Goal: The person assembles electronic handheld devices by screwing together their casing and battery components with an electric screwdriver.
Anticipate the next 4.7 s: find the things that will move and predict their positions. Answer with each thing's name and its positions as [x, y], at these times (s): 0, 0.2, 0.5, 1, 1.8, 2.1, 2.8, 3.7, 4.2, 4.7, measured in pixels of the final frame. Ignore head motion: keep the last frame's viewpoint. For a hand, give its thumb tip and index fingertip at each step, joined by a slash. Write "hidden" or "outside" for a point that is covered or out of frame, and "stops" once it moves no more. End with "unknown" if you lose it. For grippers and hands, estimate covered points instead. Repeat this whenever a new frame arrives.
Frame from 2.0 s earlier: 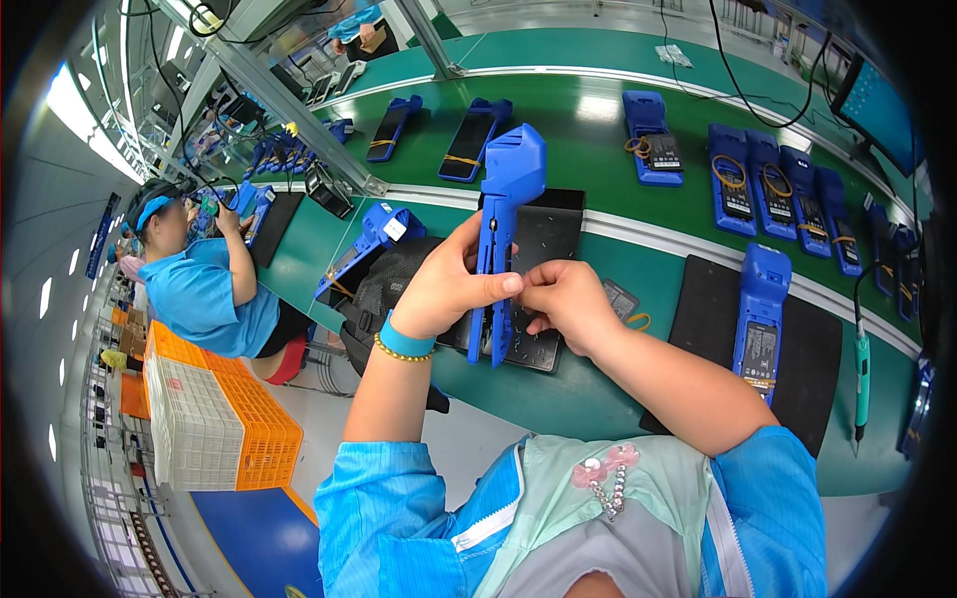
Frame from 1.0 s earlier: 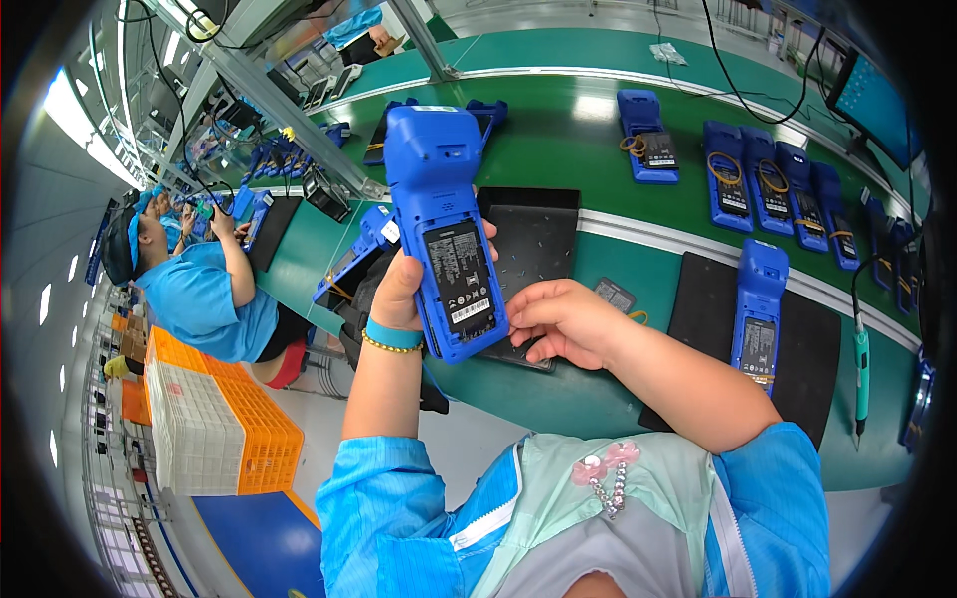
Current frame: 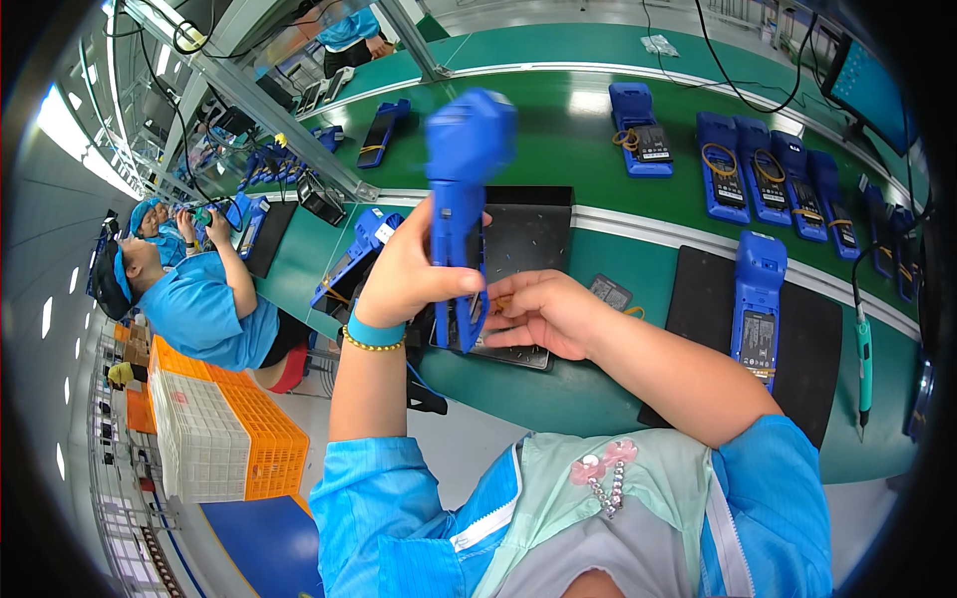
blue handheld terminal: [461, 221] [525, 223] [526, 218] [447, 216] [588, 264] [673, 331] [722, 357] [708, 372] [691, 374] [695, 322]
yellow rubber band: [486, 306] hidden hidden hidden [711, 326] [746, 342] [787, 360] [819, 350] [786, 355] [703, 395]
left hand: [480, 287]/[472, 196] [536, 299]/[498, 172] [541, 296]/[501, 169] [443, 243]/[465, 205] [513, 273]/[641, 248] [655, 342]/[733, 331] [722, 382]/[769, 366] [706, 378]/[728, 392] [712, 395]/[711, 404] [680, 366]/[713, 346]
right hand: [502, 309]/[480, 300] [498, 287]/[482, 286] [494, 286]/[482, 295] [508, 285]/[510, 280] [708, 335]/[711, 313] [754, 334]/[741, 339] [816, 327]/[803, 320] [805, 360]/[839, 247] [770, 397]/[760, 272] [700, 445]/[692, 441]

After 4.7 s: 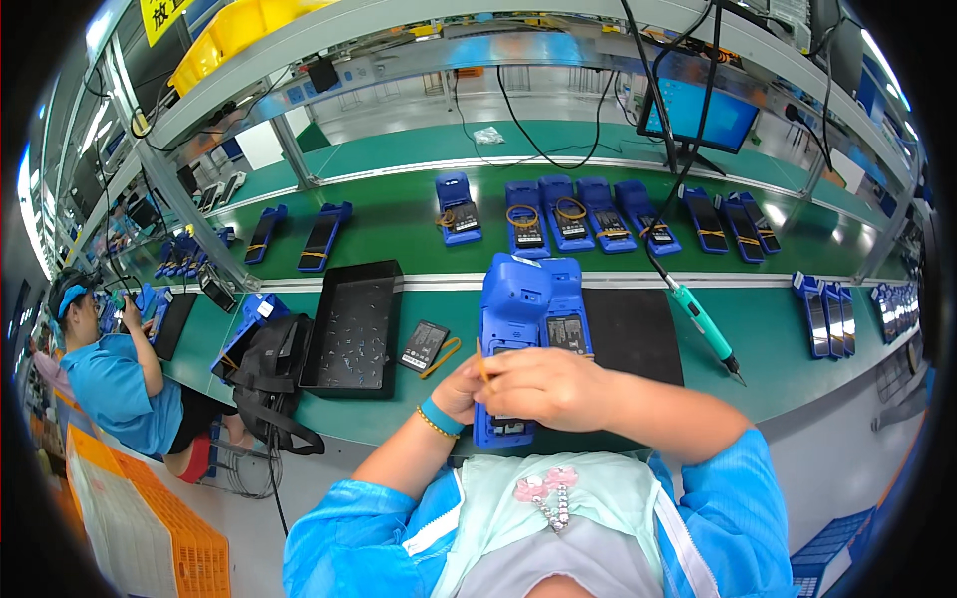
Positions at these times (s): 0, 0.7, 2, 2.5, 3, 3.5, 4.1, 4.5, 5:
blue handheld terminal: [510, 341] [530, 273] [395, 221] stops
blue handheld terminal: [565, 309] [565, 309] [565, 309] [568, 319] [577, 299] [458, 290] [368, 304] [350, 303] [307, 302]
yellow rubber band: [481, 363] [533, 299] [396, 228] stops
yellow rubber band: [565, 357] [565, 357] [565, 357] [565, 357] [571, 352] [476, 366] [416, 374] [405, 377] [483, 325]
left hand: [483, 364]/[528, 353] [508, 279]/[525, 283] [502, 391]/[509, 357] [532, 346]/[519, 326] [551, 337]/[564, 327] [407, 309]/[490, 289] [336, 312]/[405, 290] [335, 312]/[398, 295] [284, 308]/[338, 280]
right hand: [509, 412]/[494, 405] [516, 372]/[548, 325] [584, 276]/[594, 256] [592, 351]/[592, 335] [558, 393]/[580, 324] [497, 390]/[495, 347] [432, 396]/[454, 379] [414, 397]/[439, 392] [500, 353]/[497, 345]

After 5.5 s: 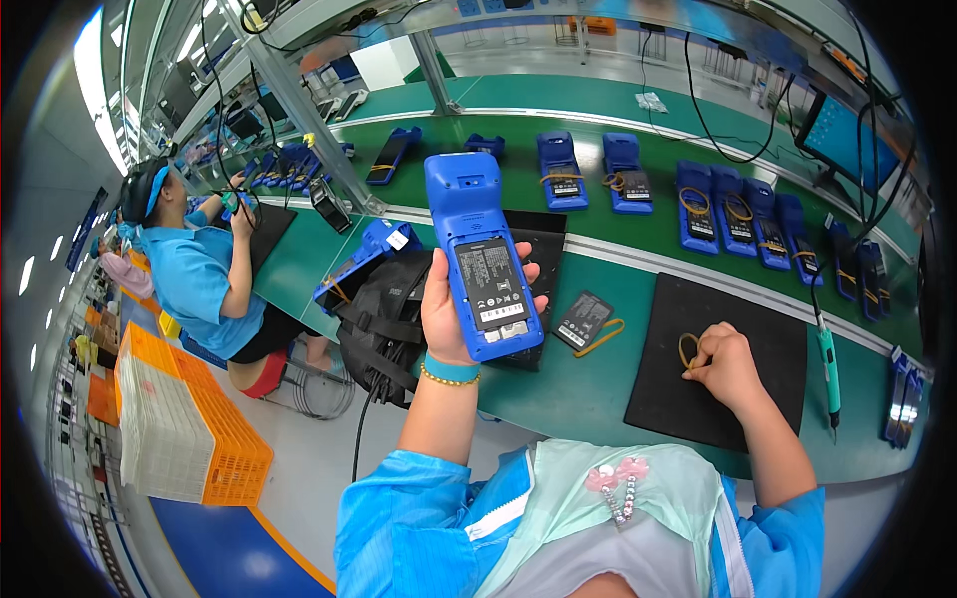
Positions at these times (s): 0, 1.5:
left hand: [433, 250]/[501, 227] [469, 262]/[499, 255]
right hand: [691, 380]/[702, 368] [533, 343]/[525, 322]

